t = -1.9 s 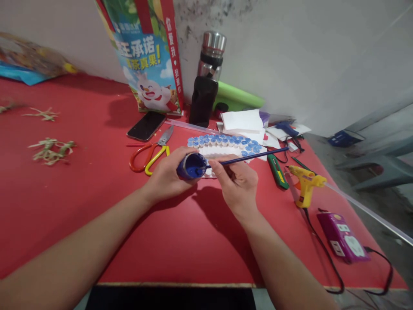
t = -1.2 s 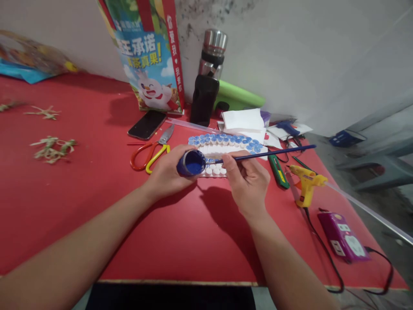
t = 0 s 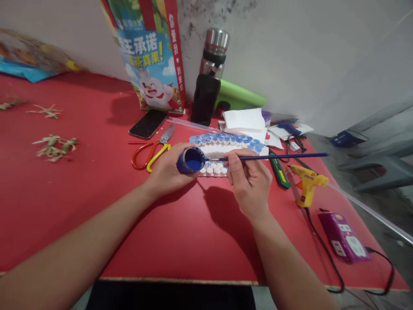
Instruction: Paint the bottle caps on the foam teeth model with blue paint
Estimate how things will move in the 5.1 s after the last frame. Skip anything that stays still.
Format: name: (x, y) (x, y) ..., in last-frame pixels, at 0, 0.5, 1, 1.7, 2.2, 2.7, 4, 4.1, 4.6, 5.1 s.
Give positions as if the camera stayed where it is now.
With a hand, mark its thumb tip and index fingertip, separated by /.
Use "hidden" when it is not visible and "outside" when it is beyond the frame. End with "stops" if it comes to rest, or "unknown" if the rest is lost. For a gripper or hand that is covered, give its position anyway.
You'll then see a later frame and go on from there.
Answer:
long blue paintbrush: (265, 157) (265, 155) (246, 151) (240, 150) (239, 151) (237, 151) (242, 150) (244, 150) (239, 150) (244, 152)
left hand: (200, 170)/(198, 152) (199, 168)/(193, 149) stops
right hand: (231, 157)/(225, 159) (236, 154)/(230, 156) (222, 151)/(222, 158) (218, 152)/(218, 161) (217, 152)/(217, 160) (214, 153)/(214, 160) (222, 152)/(220, 161) (223, 152)/(222, 161) (221, 152)/(220, 162) (224, 152)/(224, 160)

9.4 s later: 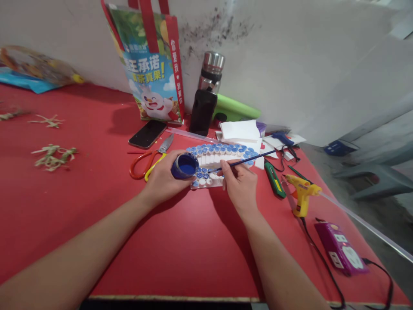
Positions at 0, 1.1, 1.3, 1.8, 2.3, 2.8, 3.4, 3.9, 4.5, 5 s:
right hand: (221, 160)/(220, 172) (224, 161)/(223, 174) (223, 160)/(222, 173) (226, 160)/(225, 168) (228, 160)/(229, 172) (221, 163)/(222, 170) (221, 163)/(221, 170) (221, 162)/(222, 170) (223, 162)/(224, 172) (222, 163)/(224, 173)

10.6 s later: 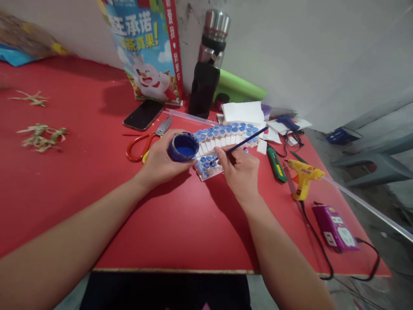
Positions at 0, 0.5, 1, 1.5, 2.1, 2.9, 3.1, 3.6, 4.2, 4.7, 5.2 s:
long blue paintbrush: (239, 146) (239, 145) (245, 143) (245, 143) (242, 143) (244, 143) stops

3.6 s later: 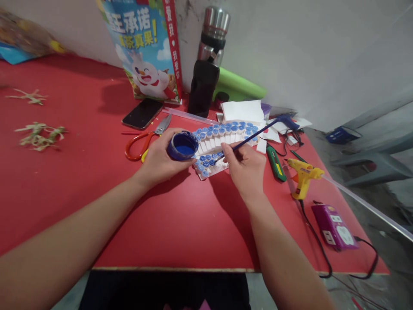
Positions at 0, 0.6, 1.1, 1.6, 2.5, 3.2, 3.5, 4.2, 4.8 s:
right hand: (223, 143)/(224, 153) (223, 143)/(224, 152) (218, 145)/(219, 152) (222, 144)/(223, 153) (215, 148)/(215, 154) (218, 145)/(219, 153) (227, 142)/(227, 151) stops

